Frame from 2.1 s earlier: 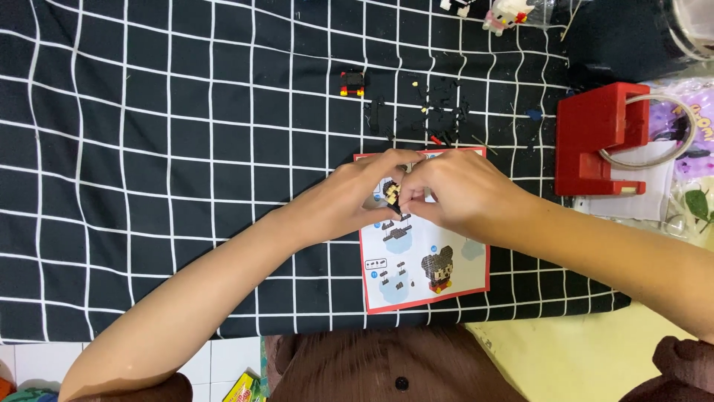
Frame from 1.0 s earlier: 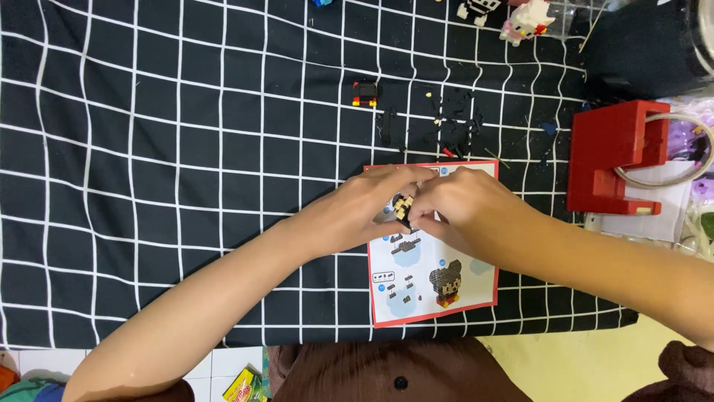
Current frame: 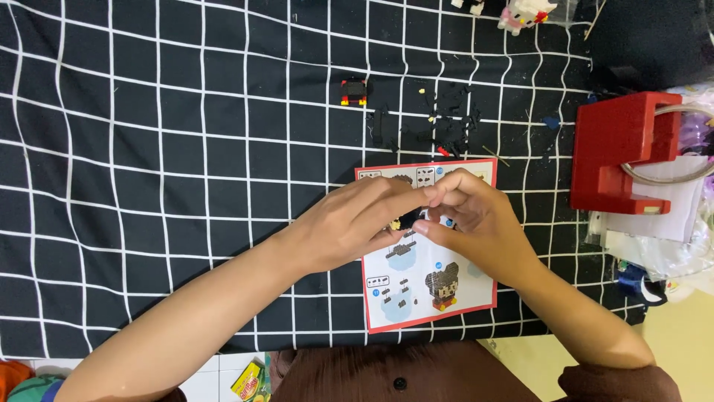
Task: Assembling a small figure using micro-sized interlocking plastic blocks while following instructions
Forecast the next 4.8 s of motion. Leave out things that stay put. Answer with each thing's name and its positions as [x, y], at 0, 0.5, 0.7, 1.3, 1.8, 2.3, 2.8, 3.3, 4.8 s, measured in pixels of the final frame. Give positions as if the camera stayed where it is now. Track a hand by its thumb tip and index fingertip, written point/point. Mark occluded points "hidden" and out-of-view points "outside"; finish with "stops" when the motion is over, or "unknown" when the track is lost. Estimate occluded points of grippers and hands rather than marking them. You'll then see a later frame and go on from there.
black and tan micro-block figure head: [406, 219] [406, 219] [406, 220] [406, 214] [408, 205] [423, 190] [427, 194] [421, 194] [428, 193]
left hand: [408, 224]/[427, 196] [401, 217]/[426, 196] [401, 218]/[425, 195] [407, 225]/[433, 192] [411, 226]/[414, 158] [416, 218]/[415, 181] [424, 219]/[418, 181] [417, 216]/[411, 178] [423, 220]/[418, 184]
right hand: [419, 226]/[427, 208] [419, 223]/[430, 204] [419, 223]/[432, 201] [418, 224]/[427, 195] [415, 221]/[430, 187] [421, 209]/[430, 175] [425, 215]/[437, 182] [423, 211]/[433, 182] [448, 209]/[435, 179]

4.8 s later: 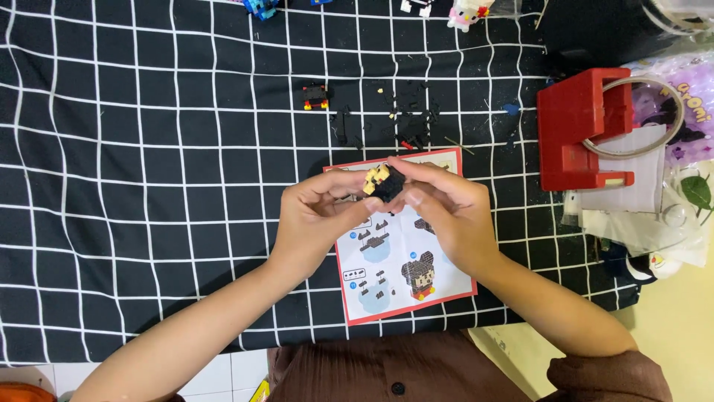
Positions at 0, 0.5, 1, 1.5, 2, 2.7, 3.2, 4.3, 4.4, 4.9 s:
black and tan micro-block figure head: [384, 182] [386, 191] [383, 200] [444, 167] [393, 207] hidden hidden [394, 216] [392, 218] [395, 222]
left hand: [380, 208]/[375, 175] [387, 211]/[381, 181] [386, 219]/[376, 179] [345, 192]/[332, 160] [356, 235]/[346, 226] [373, 265]/[361, 245] [366, 262]/[352, 252] [373, 229]/[369, 209] [376, 229]/[375, 209] [382, 235]/[395, 207]
right hand: [405, 196]/[390, 169] [389, 214]/[389, 173] [387, 219]/[385, 183] [454, 166]/[448, 129] [396, 193]/[388, 193] [321, 147]/[321, 135] [316, 148]/[326, 146] [380, 151]/[379, 156] [396, 212]/[394, 187] [405, 233]/[392, 205]

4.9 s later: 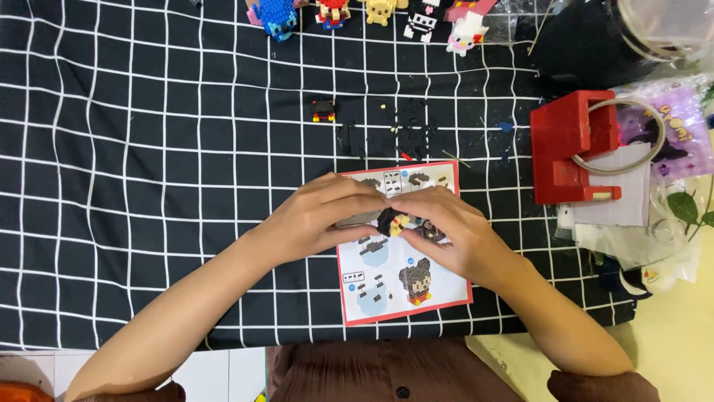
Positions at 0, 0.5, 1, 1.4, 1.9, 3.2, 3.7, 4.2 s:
black and tan micro-block figure head: [393, 222] [383, 227] [384, 228] [348, 183] [337, 171] [292, 154] [300, 161] [352, 205]
left hand: [379, 234]/[392, 206] [373, 237]/[387, 208] [380, 242]/[385, 204] [348, 204]/[341, 161] [330, 192]/[335, 147] [294, 154]/[302, 149] [313, 156]/[317, 134] [357, 229]/[363, 181]
right hand: [401, 233]/[390, 204] [394, 239]/[393, 212] [392, 241]/[396, 212] [397, 225]/[403, 187] [409, 226]/[394, 221] [443, 204]/[436, 194] [435, 222]/[426, 207] [430, 226]/[427, 211]

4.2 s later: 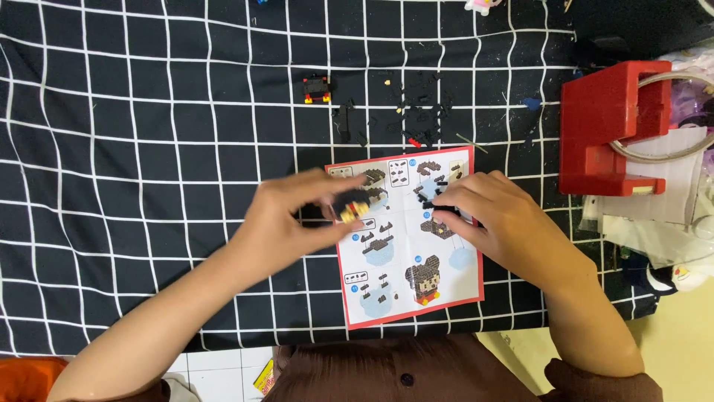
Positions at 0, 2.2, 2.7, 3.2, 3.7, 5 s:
black and tan micro-block figure head: [351, 205] [369, 224] stops
left hand: [358, 234]/[364, 180] outside/[414, 394] [367, 264]/[350, 216] [369, 244]/[359, 218] [363, 247]/[347, 211] [366, 246]/[357, 210]
right hand: [439, 223]/[437, 205] [447, 235]/[444, 224] [447, 234]/[438, 228] [436, 238]/[432, 226] [437, 236]/[433, 226] [443, 229]/[442, 228]

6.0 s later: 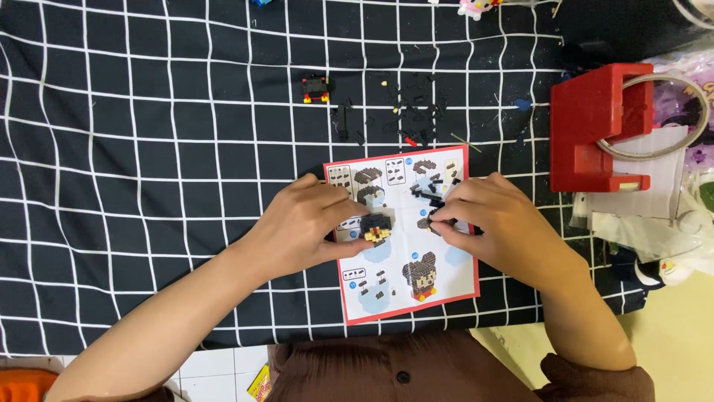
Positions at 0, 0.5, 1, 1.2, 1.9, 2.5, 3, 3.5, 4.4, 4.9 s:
tiny black micro brick: [431, 222] [411, 229] hidden hidden hidden hidden hidden hidden hidden hidden
left hand: [372, 247]/[363, 213] [374, 246]/[364, 211] [375, 247]/[362, 214] [375, 245]/[361, 215] [375, 244]/[361, 215] [375, 242]/[361, 218] [370, 241]/[364, 217] [376, 250]/[372, 213] [365, 241]/[366, 241] [365, 241]/[365, 247]
right hand: [437, 228]/[437, 225] [423, 235]/[417, 228] [389, 228]/[393, 230] [386, 235]/[386, 233] [383, 238]/[388, 239] [393, 234]/[395, 246] [409, 234]/[398, 227] [449, 230]/[443, 225] [386, 238]/[385, 239] [387, 237]/[385, 238]

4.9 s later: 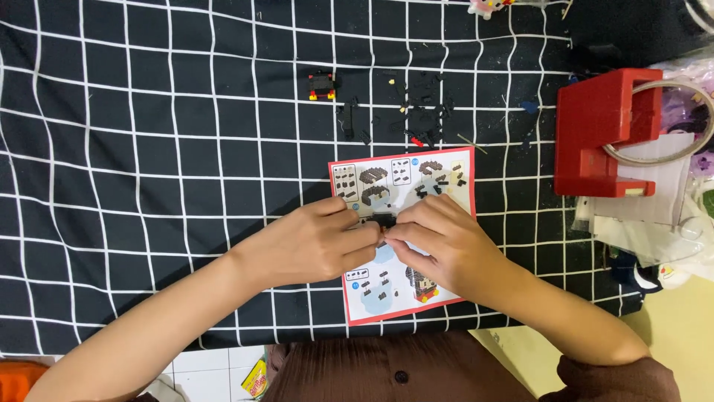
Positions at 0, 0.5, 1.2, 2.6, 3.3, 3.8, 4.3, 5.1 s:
left hand: [368, 241]/[369, 248] [385, 243]/[391, 193] [385, 227]/[395, 190] [385, 240]/[382, 228] [384, 242]/[385, 229] [380, 240]/[380, 224] [380, 241]/[382, 206] [380, 241]/[378, 203]
right hand: [392, 238]/[389, 239] [405, 221]/[403, 218] [403, 222]/[396, 215] [445, 233]/[438, 232] [408, 234]/[398, 232] [402, 240]/[393, 230] [400, 237]/[396, 230] [406, 235]/[399, 232]

